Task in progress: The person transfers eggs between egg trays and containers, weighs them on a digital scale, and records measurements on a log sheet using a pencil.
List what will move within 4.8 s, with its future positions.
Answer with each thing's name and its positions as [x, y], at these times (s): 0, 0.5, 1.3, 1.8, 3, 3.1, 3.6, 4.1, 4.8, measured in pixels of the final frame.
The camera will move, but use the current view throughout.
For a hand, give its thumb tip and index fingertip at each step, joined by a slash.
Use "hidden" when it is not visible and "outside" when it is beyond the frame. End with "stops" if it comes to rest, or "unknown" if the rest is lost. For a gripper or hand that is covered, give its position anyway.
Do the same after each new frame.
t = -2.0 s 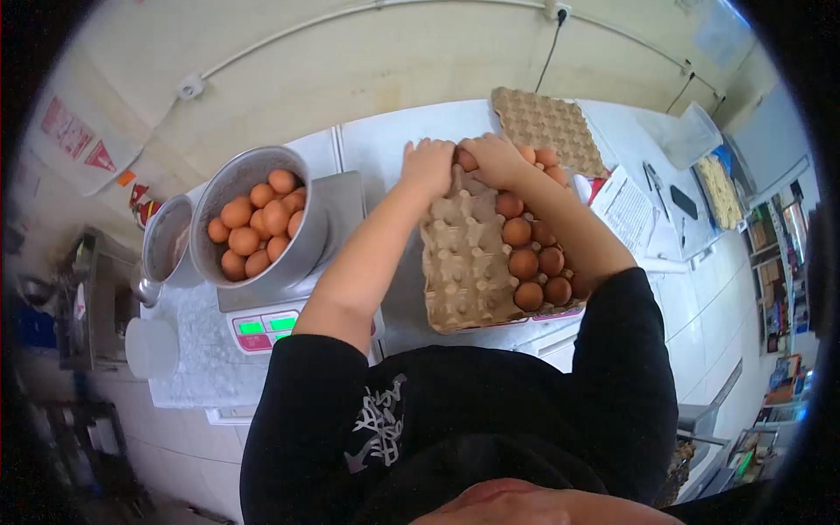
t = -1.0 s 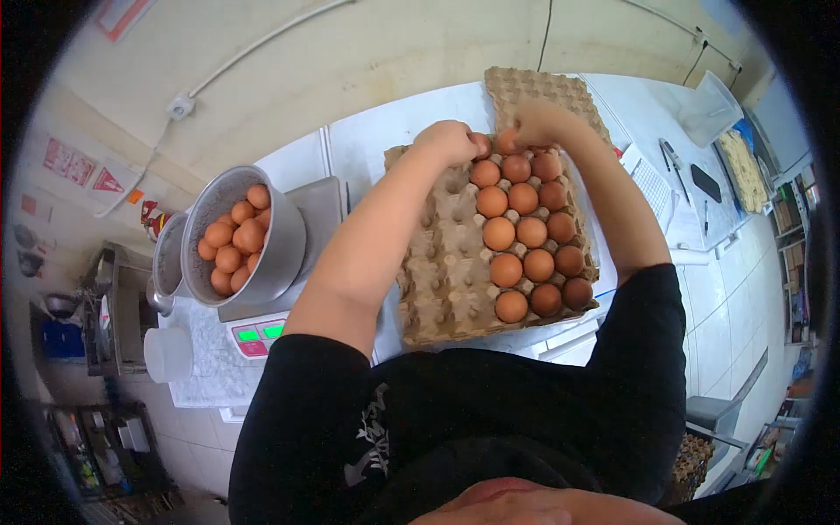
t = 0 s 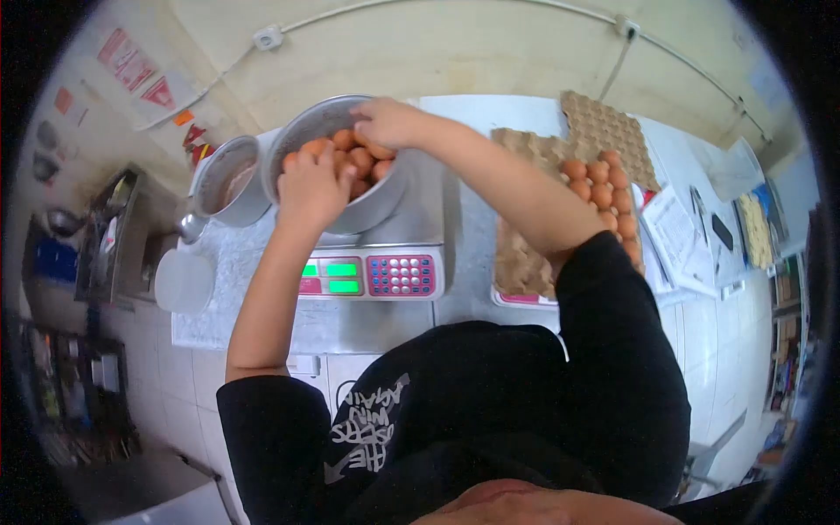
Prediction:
brown egg: [588, 277] [589, 277] [528, 211] hidden hidden hidden hidden hidden hidden
brown egg: [610, 278] [609, 278] [653, 257] hidden hidden hidden hidden hidden hidden
brown egg: [582, 217] [582, 217] [582, 217] [582, 217] [582, 217] [587, 220] [545, 163] hidden hidden
brown egg: [605, 222] [605, 222] [605, 222] [605, 222] [605, 222] [605, 224] [636, 194] hidden hidden
brown egg: [579, 190] [579, 190] [579, 190] [579, 190] [579, 190] [579, 190] [579, 190] [480, 164] [295, 145]
brown egg: [602, 196] [602, 196] [602, 196] [602, 196] [602, 196] [602, 196] [602, 196] [525, 149] [357, 88]
left hand: [348, 170]/[327, 144] [596, 300]/[606, 272] [558, 200]/[561, 197] [595, 258]/[591, 237] [573, 223]/[579, 190] [592, 233]/[603, 206] [570, 166]/[571, 168] [582, 194]/[583, 181] [306, 151]/[281, 140]
right hand: [353, 131]/[347, 116] [622, 287]/[621, 271] [667, 233]/[663, 242] [615, 253]/[619, 235] [612, 211]/[608, 195] [613, 234]/[613, 220] [656, 194]/[645, 183] [601, 197]/[596, 189] [348, 94]/[357, 70]

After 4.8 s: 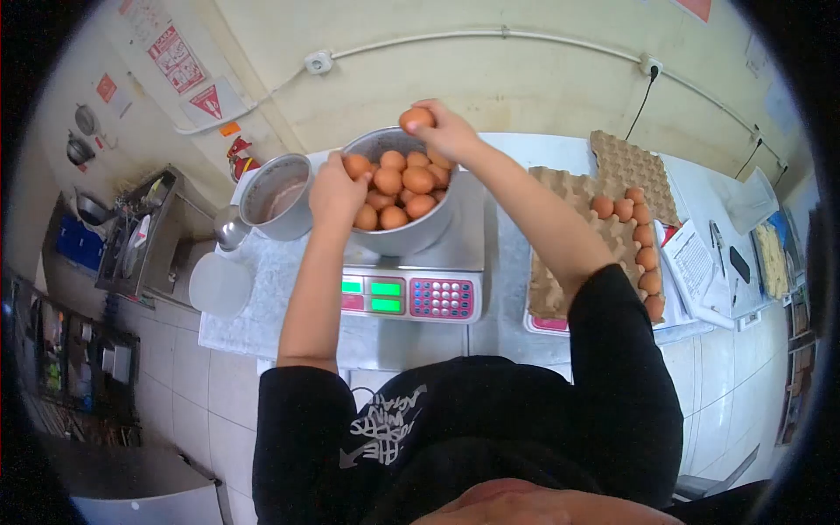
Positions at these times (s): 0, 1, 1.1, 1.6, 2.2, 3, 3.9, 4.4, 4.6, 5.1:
printed log sheet: [688, 265] [688, 265] [688, 265] [688, 265] [686, 262] [666, 269] stops
short black pencil: hidden hidden hidden hidden [732, 243] [718, 231] [721, 267] [718, 287] stops
left hand: [366, 173]/[343, 160] [252, 307]/[261, 311] [262, 285]/[272, 298] [317, 288]/[330, 299] [539, 278]/[532, 265] [587, 214]/[576, 207] [584, 239]/[572, 230] [585, 243]/[575, 233] [597, 238]/[589, 228] [602, 233]/[596, 223]
right hand: [409, 125]/[417, 104] [656, 277]/[643, 271] [658, 283]/[647, 278] [707, 323]/[704, 316] [684, 305]/[687, 293] [712, 239]/[713, 234] [713, 262]/[709, 262] [700, 282]/[702, 286] stops

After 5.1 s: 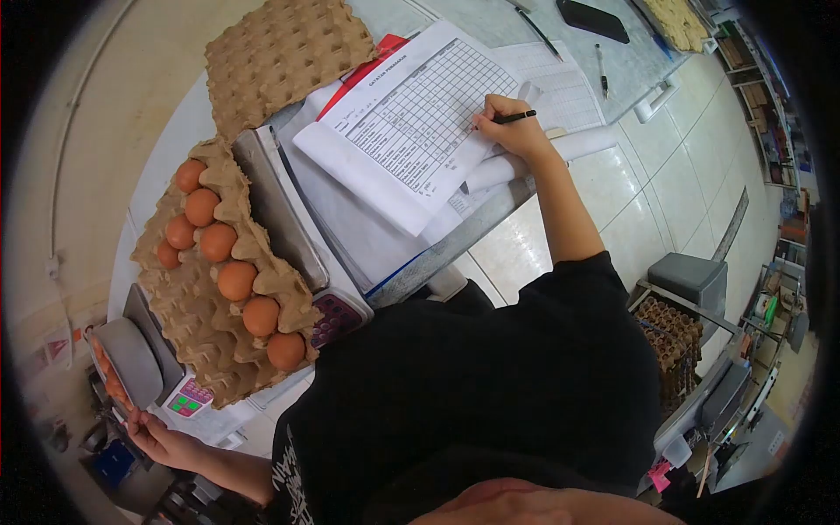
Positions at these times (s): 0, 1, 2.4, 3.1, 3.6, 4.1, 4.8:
short black pencil: [508, 118] [506, 116] [510, 73] stops
long black pencil: [538, 31] [538, 31] [546, 45] [527, 103] stops
right hand: [474, 119]/[495, 126] [478, 113]/[496, 119] [527, 50]/[534, 53] [478, 109]/[499, 114] [479, 109]/[500, 114] [481, 107]/[497, 111] [476, 111]/[495, 117]

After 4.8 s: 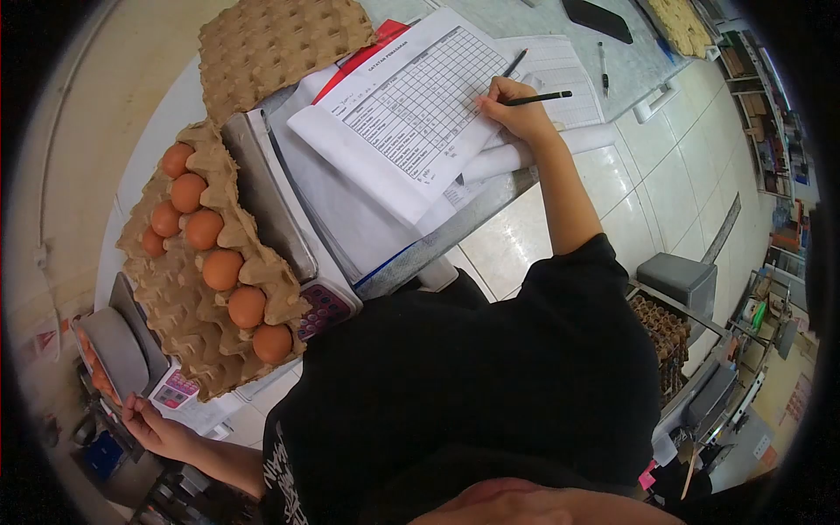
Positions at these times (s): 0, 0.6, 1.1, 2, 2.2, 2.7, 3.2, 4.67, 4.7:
smaller round metal pan: [112, 356] [112, 356] [112, 356] [112, 356] [112, 356] [112, 356] [112, 356] [163, 440] [164, 439]
long black pencil: [530, 98] [529, 100] [529, 100] [528, 98] [548, 90] hidden hidden hidden hidden
left hand: [134, 402]/[129, 394] [135, 402]/[129, 394] [136, 401]/[129, 393] [136, 395]/[131, 386] [135, 397]/[129, 390] [177, 458]/[170, 453] [186, 417]/[177, 414] [178, 471]/[174, 469] [180, 470]/[177, 468]
right hand: [476, 101]/[496, 108] [477, 100]/[497, 107] [481, 100]/[498, 106] [475, 101]/[494, 107] [501, 74]/[510, 85] [432, 83]/[407, 64] [364, 229]/[338, 208] [136, 419]/[136, 413] [138, 419]/[138, 413]

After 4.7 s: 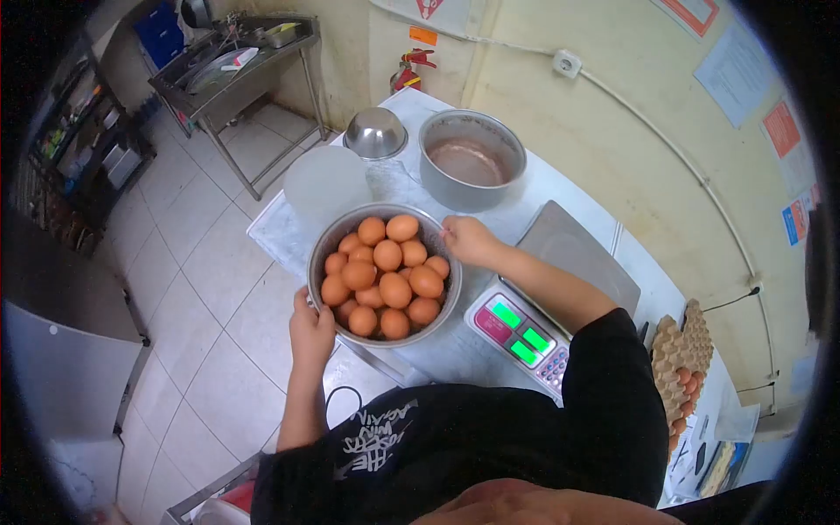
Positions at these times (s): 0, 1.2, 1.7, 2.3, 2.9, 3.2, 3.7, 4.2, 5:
smaller round metal pan: [385, 276] [468, 211] [474, 215] stops
larger stained metal pan: [472, 160] [604, 274] stops
brown egg: [681, 374] [681, 374] [681, 374] [681, 374] [681, 374] [681, 374] [682, 375] [704, 328] hidden
brown egg: [688, 384] [688, 384] [688, 384] [688, 384] [688, 384] [688, 384] [688, 384] [705, 403] [708, 397]
brown egg: [696, 377] [696, 377] [696, 377] [696, 377] [696, 377] [696, 377] [696, 377] [696, 377] [736, 331]
brown egg: [692, 393] [692, 393] [692, 393] [692, 393] [692, 393] [692, 393] [692, 393] [692, 393] [721, 382]
left hand: [323, 307]/[308, 288] [451, 238]/[446, 230] [385, 293]/[394, 285] [357, 299]/[367, 287] [415, 301]/[422, 292] [505, 331]/[506, 319] [684, 386]/[694, 375] [719, 338]/[718, 331] [730, 346]/[739, 330]
right hand: [442, 233]/[447, 234] [610, 333]/[613, 325] [571, 384]/[588, 374] [572, 389]/[585, 374] [572, 388]/[583, 376] [558, 405]/[574, 387] [692, 394]/[701, 383] [727, 388]/[716, 387] [726, 384]/[718, 375]

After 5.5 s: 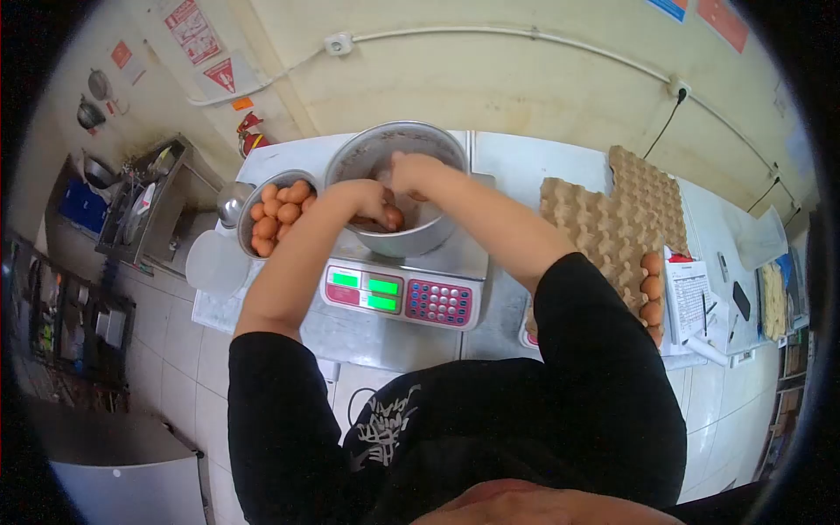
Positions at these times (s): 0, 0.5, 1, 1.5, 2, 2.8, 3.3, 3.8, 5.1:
cardboard egg tray: [601, 249] [601, 249] [601, 249] [601, 249] [601, 249] [601, 249] [601, 249] [601, 249] [628, 219]
brown egg: [652, 262] [652, 262] [652, 262] [659, 258] [689, 353] [672, 313] [649, 270] hidden hidden
brown egg: [652, 286] [652, 286] [652, 286] [652, 289] [660, 266] hidden hidden hidden hidden
brown egg: [651, 312] [651, 312] [651, 312] [651, 312] [651, 312] [546, 224] [427, 151] hidden hidden
brown egg: [652, 336] [652, 336] [652, 336] [652, 336] [652, 336] [651, 333] [640, 223] [432, 198] hidden
left hand: [386, 228]/[388, 208] [385, 235]/[381, 229] [493, 165]/[491, 143] [657, 284]/[668, 289] [662, 289]/[677, 282] [643, 309]/[653, 306] [428, 175]/[429, 138] [386, 201]/[380, 187] [530, 182]/[534, 149]
right hand: [396, 186]/[389, 165] [411, 226]/[406, 218] [659, 209]/[658, 195] [665, 257]/[660, 257] [699, 335]/[694, 339] [651, 343]/[655, 335] [660, 230]/[636, 222] [409, 191]/[412, 192] [674, 305]/[673, 295]

